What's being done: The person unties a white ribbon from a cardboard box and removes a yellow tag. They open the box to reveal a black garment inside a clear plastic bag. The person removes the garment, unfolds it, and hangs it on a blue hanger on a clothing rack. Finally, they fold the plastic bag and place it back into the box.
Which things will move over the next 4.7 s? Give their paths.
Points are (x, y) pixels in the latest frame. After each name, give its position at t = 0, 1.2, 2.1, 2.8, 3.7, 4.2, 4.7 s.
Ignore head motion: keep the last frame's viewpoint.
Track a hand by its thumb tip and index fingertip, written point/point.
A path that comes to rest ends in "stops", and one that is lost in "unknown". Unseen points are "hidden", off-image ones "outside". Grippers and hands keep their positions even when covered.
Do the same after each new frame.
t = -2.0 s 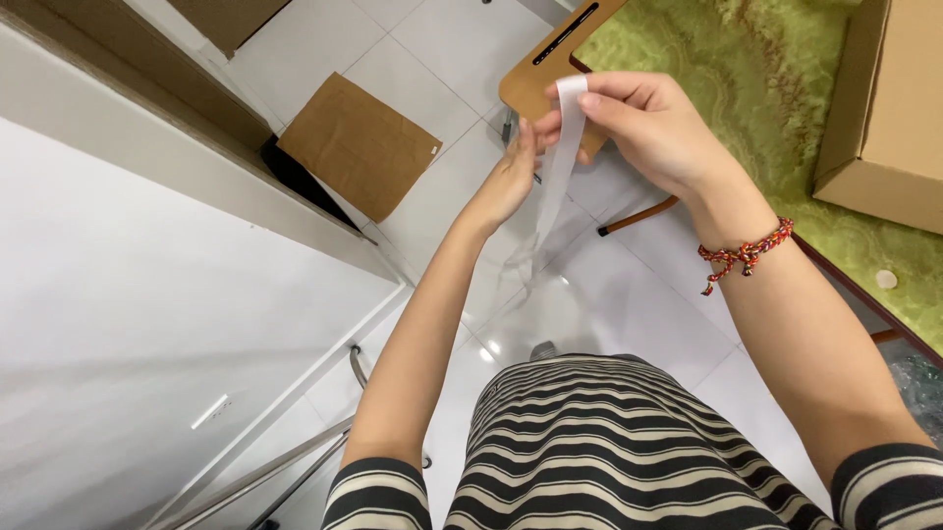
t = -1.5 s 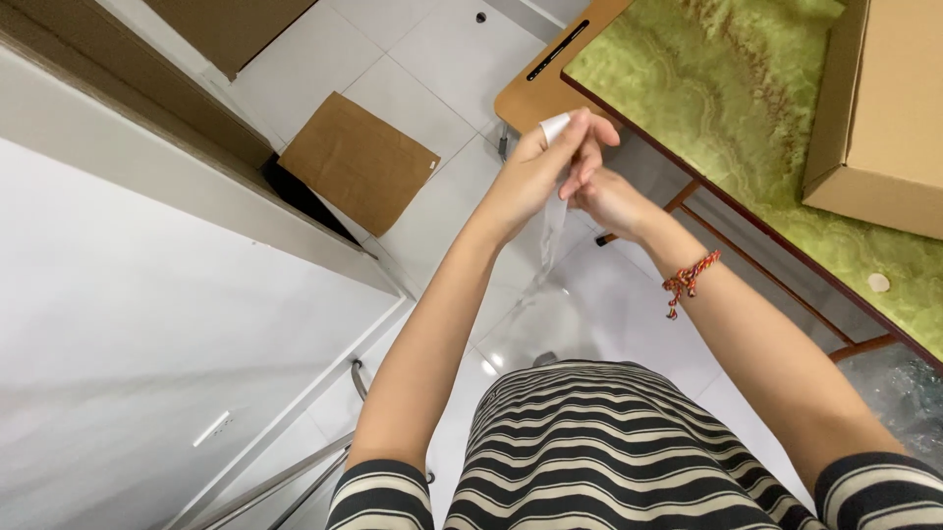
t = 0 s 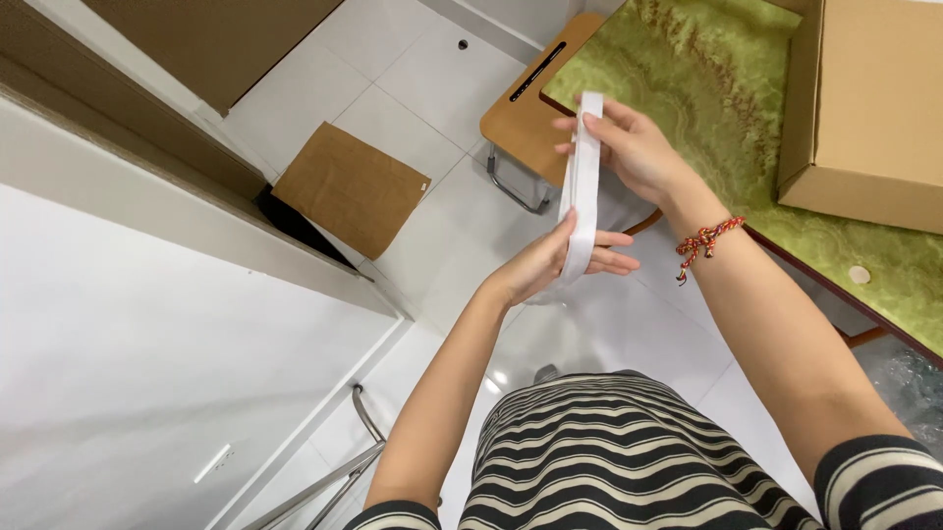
white ribbon: (584, 184) (537, 214) (755, 189) outside outside outside hidden
brown cardboard box with hinged lid: (872, 115) (872, 115) (872, 115) (872, 115) (872, 115) (872, 115) outside
left hand: (575, 208)/(634, 241) (453, 189)/(479, 176) (726, 200)/(772, 158) outside outside outside (856, 226)/(850, 222)
right hand: (583, 115)/(573, 106) (594, 218)/(581, 220) (743, 192)/(726, 186) outside outside outside outside

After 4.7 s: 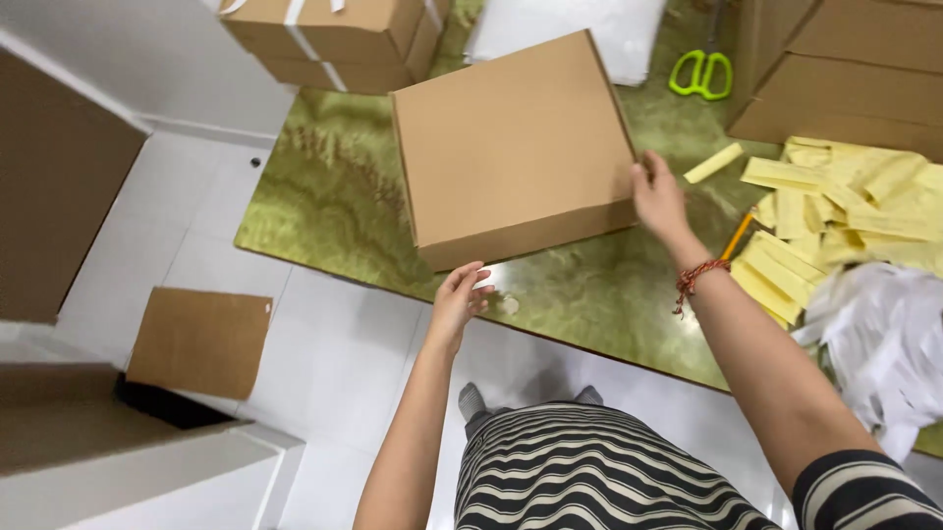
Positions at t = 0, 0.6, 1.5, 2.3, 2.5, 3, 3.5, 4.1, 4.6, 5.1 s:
brown cardboard box with hinged lid: (513, 150) (485, 177) (407, 198) (410, 151) (404, 135) (416, 140) (416, 146) (421, 151) stops
clear plastic zip bag: hidden hidden hidden (427, 183) (427, 183) (427, 183) (424, 173) (411, 153) (408, 153) (418, 173)
left hand: (475, 272)/(481, 264) (424, 292)/(425, 291) (328, 293)/(346, 299) (198, 61)/(241, 64) (275, 17)/outside (362, 150)/(337, 122) (351, 240)/(333, 188) (314, 160)/(279, 124) (274, 138)/(264, 118) (255, 166)/(258, 148)
right hand: (634, 164)/(646, 148) (588, 226)/(594, 207) (492, 231)/(496, 233) (509, 181)/(515, 173) (496, 177)/(500, 164) (499, 174)/(503, 159) (493, 181)/(483, 167) (481, 178)/(481, 148) (452, 138)/(474, 114) (459, 108)/(462, 109)

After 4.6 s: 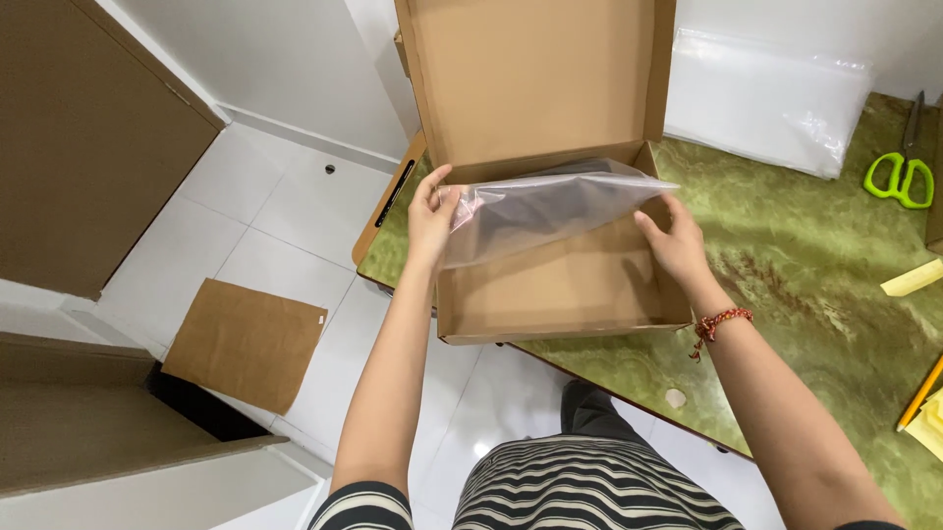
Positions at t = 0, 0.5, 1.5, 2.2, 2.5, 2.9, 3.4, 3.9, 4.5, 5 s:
clear plastic zip bag: (548, 211) (569, 238) (565, 289) (555, 296) (574, 301) (584, 301) (586, 300) (595, 293) (609, 306) (605, 315)
left hand: (454, 189)/(445, 167) (448, 223)/(446, 201) (623, 406)/(627, 393) (698, 433)/(691, 440) (553, 442)/(551, 448) (504, 454)/(507, 445) (521, 466)/(570, 450) (554, 430)/(589, 406) (572, 430)/(566, 386) (513, 409)/(527, 368)
right hand: (635, 216)/(657, 193) (683, 197)/(684, 198) (712, 412)/(715, 424) (707, 424)/(706, 438) (760, 405)/(766, 416) (769, 405)/(784, 416) (787, 395)/(799, 407) (677, 428)/(702, 405) (650, 411)/(652, 406) (611, 291)/(608, 264)

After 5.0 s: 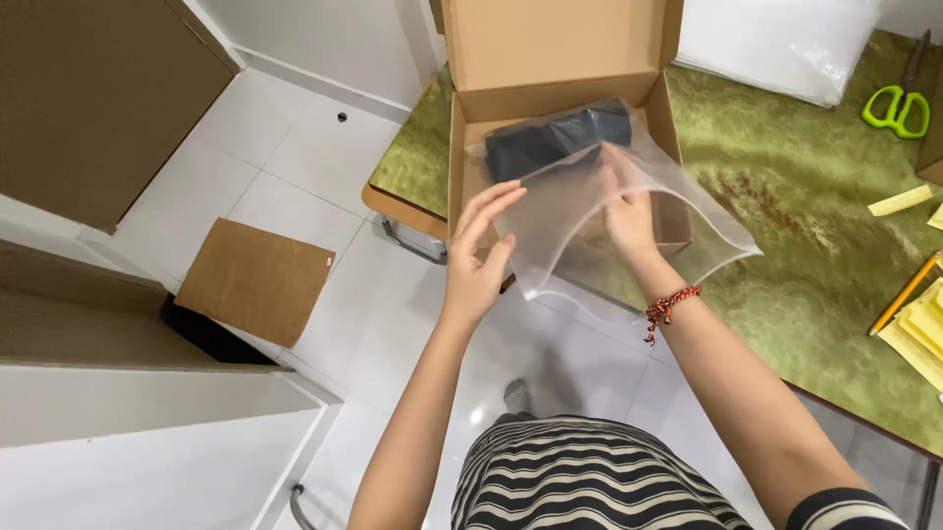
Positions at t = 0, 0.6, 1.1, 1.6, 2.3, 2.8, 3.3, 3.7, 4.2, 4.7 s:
clear plastic zip bag: (601, 213) (594, 229) (610, 239) (616, 228) (601, 216) (540, 206) (539, 158) (545, 161) (550, 175) (566, 154)
black garment: (557, 141) (557, 141) (553, 139) (556, 113) (545, 178) (549, 223) (600, 153) (604, 149) (605, 151) (628, 116)
left hand: (509, 236)/(523, 187) (466, 192)/(481, 165) (447, 188)/(458, 163) (437, 160)/(432, 156) (411, 120)/(418, 121) (348, 132)/(357, 133) (345, 190)/(357, 194) (374, 246)/(386, 254) (397, 132)/(390, 136) (417, 121)/(418, 137)
right hand: (607, 168)/(606, 146) (572, 160)/(577, 173) (540, 111)/(556, 145) (555, 103)/(554, 132) (569, 166)/(574, 172) (531, 225)/(551, 215) (603, 151)/(604, 142) (615, 157)/(626, 134) (611, 162)/(613, 142) (634, 125)/(645, 100)

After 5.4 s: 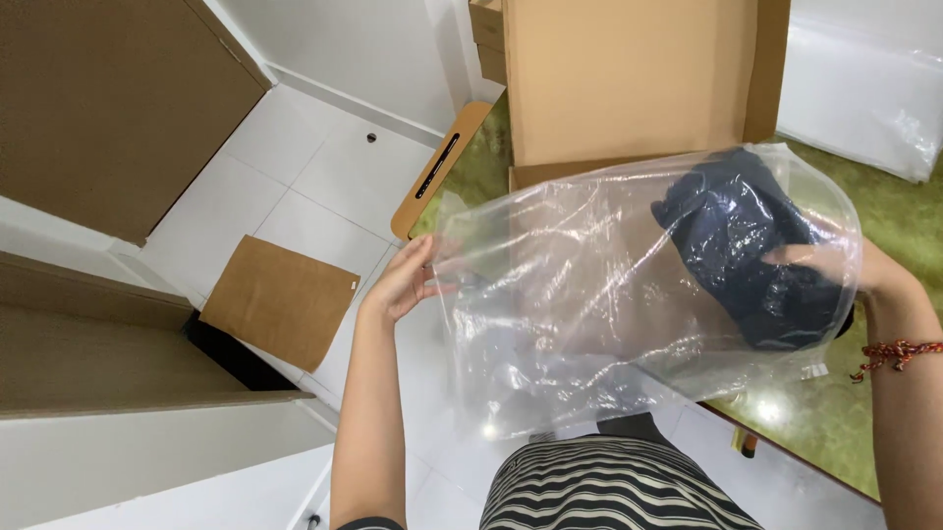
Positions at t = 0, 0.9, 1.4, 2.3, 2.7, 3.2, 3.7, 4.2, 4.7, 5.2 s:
clear plastic zip bag: (641, 287) (642, 281) (637, 236) (622, 246) (624, 230) (624, 230) (624, 230) hidden hidden hidden
black garment: (751, 250) (767, 264) (770, 251) (920, 377) outside outside outside outside outside outside
left hand: (434, 235)/(451, 238) (450, 174)/(456, 176) (546, 245)/(523, 209) (570, 273)/(552, 233) (939, 480)/outside outside outside unknown
right hand: (764, 256)/(753, 228) (781, 270)/(777, 262) (781, 252)/(779, 233) (937, 403)/outside outside outside outside outside outside outside

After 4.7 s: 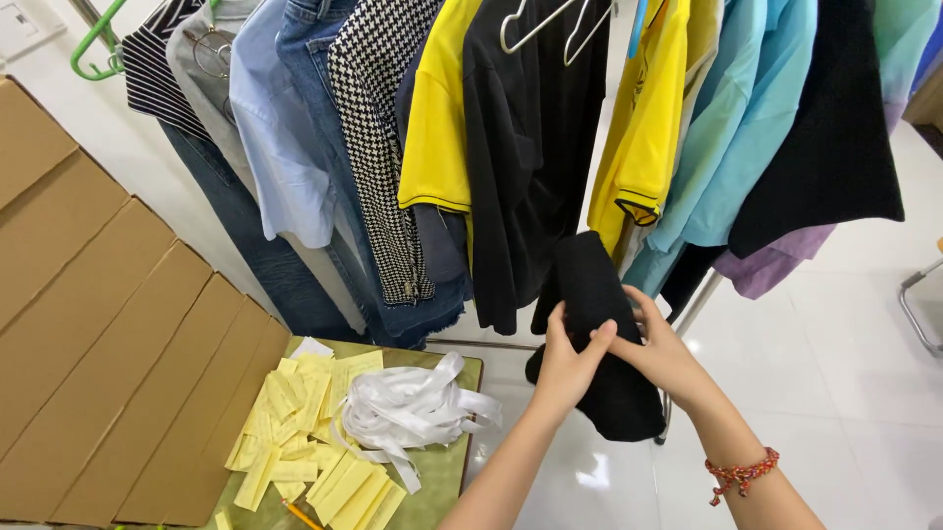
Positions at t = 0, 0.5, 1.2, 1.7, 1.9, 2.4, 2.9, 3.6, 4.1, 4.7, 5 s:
black garment: (598, 333) (600, 349) (574, 416) (632, 444) (639, 403) (623, 379) (611, 438) (628, 367) (638, 378) (634, 395) (655, 370)
left hand: (613, 317)/(564, 299) (590, 301)/(561, 290) (589, 361)/(594, 349) (599, 366)/(629, 386) (641, 453)/(620, 365) (599, 398)/(595, 358) (589, 392)/(608, 388) (559, 338)/(560, 326) (570, 326)/(576, 324) (607, 361)/(602, 331) (580, 348)/(577, 352)
right hand: (596, 341)/(622, 287) (586, 340)/(592, 333) (629, 383)/(595, 307) (656, 358)/(647, 364) (676, 343)/(672, 351) (683, 392)/(715, 291) (672, 414)/(647, 366) (692, 363)/(683, 304) (715, 322)/(715, 326) (699, 318)/(700, 325) (736, 284)/(744, 302)

